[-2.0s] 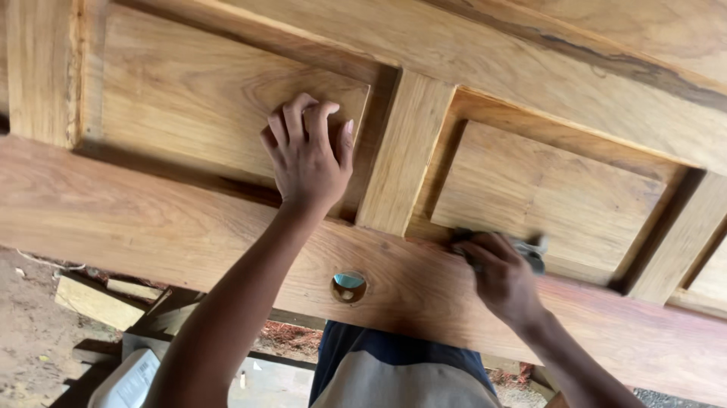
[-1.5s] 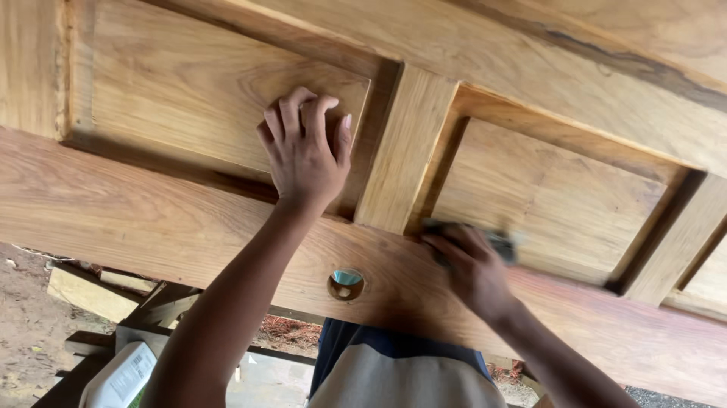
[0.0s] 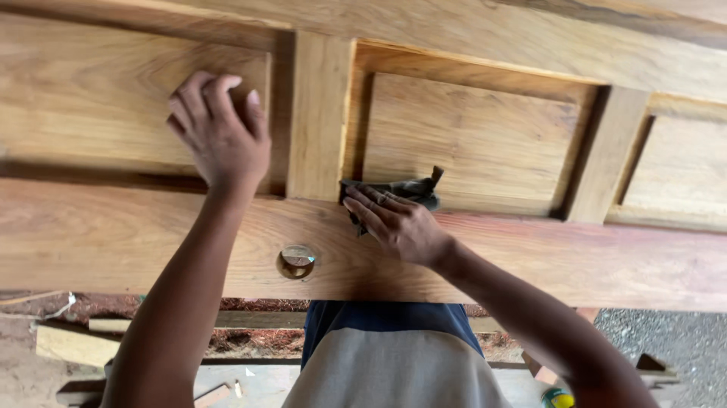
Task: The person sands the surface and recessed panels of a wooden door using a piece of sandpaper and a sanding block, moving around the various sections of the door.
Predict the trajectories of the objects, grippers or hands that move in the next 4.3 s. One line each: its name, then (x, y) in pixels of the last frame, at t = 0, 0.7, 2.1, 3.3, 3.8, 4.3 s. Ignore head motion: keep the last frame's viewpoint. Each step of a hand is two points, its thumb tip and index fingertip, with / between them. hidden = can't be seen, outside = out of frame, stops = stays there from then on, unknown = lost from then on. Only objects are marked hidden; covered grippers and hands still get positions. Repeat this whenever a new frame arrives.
large dark gray sandpaper piece: (400, 194) (589, 229) (641, 289) (392, 181) (432, 183) (415, 206)
left hand: (250, 90)/(235, 84) (317, 125)/(306, 117) (453, 230)/(457, 203) (259, 138)/(254, 124) (261, 142)/(258, 129) (293, 164)/(298, 144)
right hand: (386, 224)/(368, 205) (626, 242)/(593, 210) (614, 292)/(604, 286) (367, 192)/(341, 156) (387, 189)/(366, 152) (406, 176)/(402, 169)

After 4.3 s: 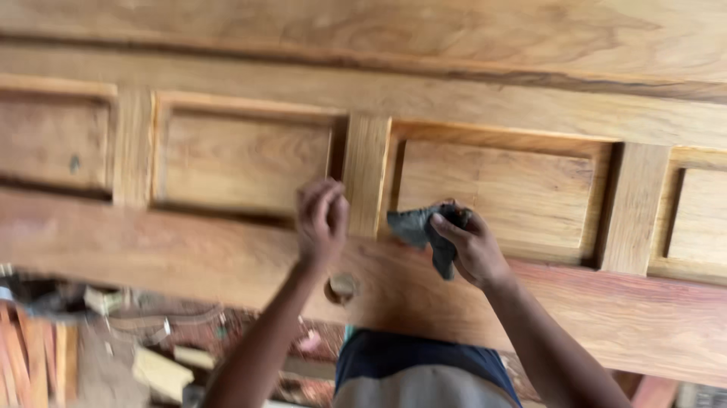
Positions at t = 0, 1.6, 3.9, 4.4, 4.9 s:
large dark gray sandpaper piece: (432, 230) (592, 244) (653, 247) stops
small folded sandpaper strip: hidden (401, 162) (396, 217) (377, 244) (401, 203)
left hand: (342, 198)/(346, 184) (401, 162)/(411, 152) (398, 179)/(402, 195) (383, 235)/(379, 233) (362, 188)/(364, 187)
right hand: (434, 214)/(432, 208) (588, 220)/(566, 249) (480, 245)/(489, 226) (378, 245)/(399, 235) (393, 221)/(393, 207)

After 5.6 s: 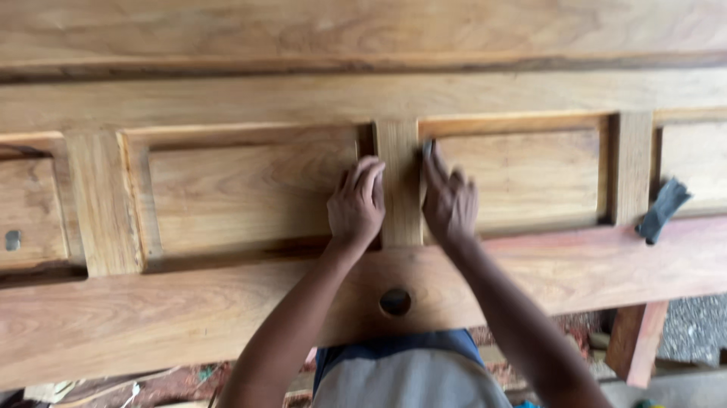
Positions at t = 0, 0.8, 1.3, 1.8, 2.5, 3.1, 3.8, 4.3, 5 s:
small folded sandpaper strip: (428, 150) (428, 202) (425, 175) (424, 217) (430, 240) (444, 195) (431, 239) (465, 128) (509, 126)
left hand: (379, 179)/(384, 172) (370, 179)/(382, 168) (372, 185)/(382, 171) (371, 187)/(381, 172) (374, 182)/(381, 168) (436, 199)/(436, 194) (362, 196)/(340, 190) (366, 195)/(343, 190) (367, 194)/(346, 186)
right hand: (431, 198)/(424, 158) (429, 245)/(424, 205) (432, 219)/(426, 171) (434, 236)/(420, 187) (462, 262)/(435, 234) (447, 196)/(443, 192) (436, 228)/(437, 231) (445, 134)/(427, 136) (480, 134)/(463, 134)

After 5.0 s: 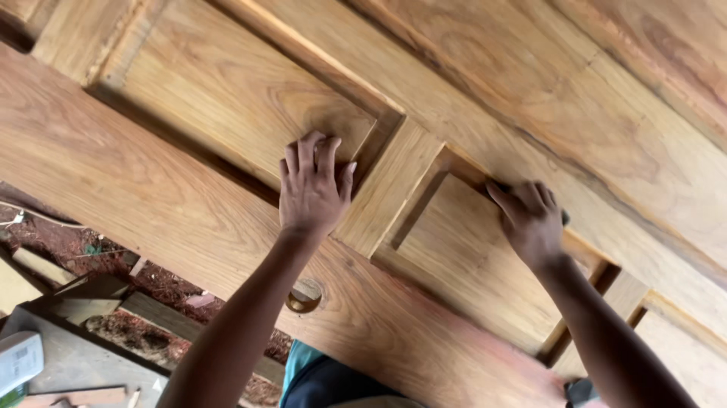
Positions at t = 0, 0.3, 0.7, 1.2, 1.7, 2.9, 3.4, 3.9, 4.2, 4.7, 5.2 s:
small folded sandpaper strip: (525, 199) (531, 202) (588, 249) (540, 220) (517, 203) (473, 162) (470, 164) (500, 184) (509, 197) (550, 218) (497, 177)
left hand: (353, 163)/(338, 140) (351, 161)/(337, 136) (356, 160)/(339, 137) (355, 162)/(343, 137) (357, 159)/(343, 135) (354, 160)/(342, 136) (352, 160)/(341, 137) (352, 162)/(342, 137) (356, 164)/(347, 140) (350, 168)/(349, 143) (352, 169)/(357, 143)
right hand: (493, 189)/(479, 177) (508, 191)/(489, 181) (571, 233)/(550, 223) (539, 223)/(540, 220) (507, 197)/(507, 192) (465, 153)/(470, 158) (468, 158)/(471, 168) (474, 161)/(485, 165) (484, 175)/(487, 176) (532, 211)/(534, 214) (482, 172)/(487, 173)

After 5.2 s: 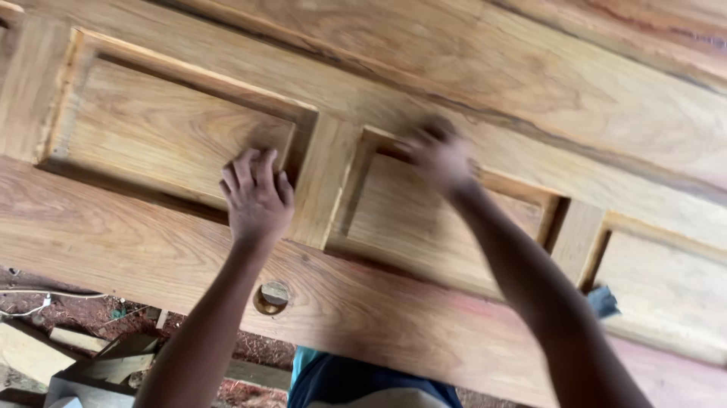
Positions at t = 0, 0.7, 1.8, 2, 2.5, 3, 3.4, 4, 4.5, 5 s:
small folded sandpaper strip: (423, 146) (426, 233) (374, 146) (374, 142) (338, 197) (364, 176) (362, 184) (479, 283) (562, 311) (537, 254)
left hand: (280, 180)/(273, 155) (426, 276)/(431, 252) (371, 176)/(370, 148) (373, 176)/(369, 147) (334, 213)/(335, 204) (365, 138)/(357, 132) (357, 144)/(356, 145) (451, 256)/(445, 256) (527, 272)/(542, 264) (520, 187)/(529, 171)
right hand: (408, 146)/(414, 145) (428, 240)/(426, 236) (462, 260)/(463, 255) (464, 257)/(464, 257) (466, 255)/(467, 254) (468, 256)/(469, 256) (476, 256)/(476, 256) (491, 314)/(492, 263) (573, 306)/(582, 301) (535, 266)/(540, 256)

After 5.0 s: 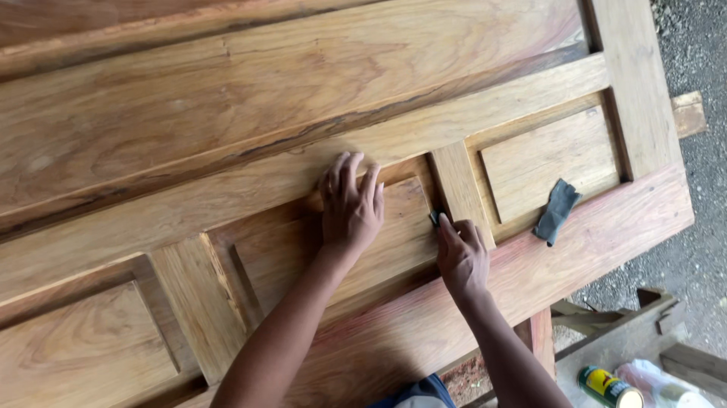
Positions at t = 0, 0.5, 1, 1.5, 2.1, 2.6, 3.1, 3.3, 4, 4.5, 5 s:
small folded sandpaper strip: (436, 220) (431, 202) (432, 206) (418, 167) (484, 251) (459, 232) (455, 234) (452, 234) (439, 165) (451, 209) (470, 236)
left hand: (379, 187)/(376, 170) (378, 182)/(377, 164) (379, 187)/(378, 164) (380, 187)/(379, 163) (490, 286)/(466, 241) (476, 269)/(473, 244) (482, 268)/(472, 244) (482, 264)/(466, 240) (466, 203)/(446, 180) (471, 231)/(454, 206) (489, 243)/(472, 220)
right hand: (441, 232)/(440, 220) (432, 208)/(429, 192) (432, 216)/(428, 198) (420, 186)/(420, 168) (481, 218)/(479, 214) (517, 220)/(519, 203) (511, 232)/(506, 229) (511, 232)/(509, 229) (506, 234)/(506, 229) stops

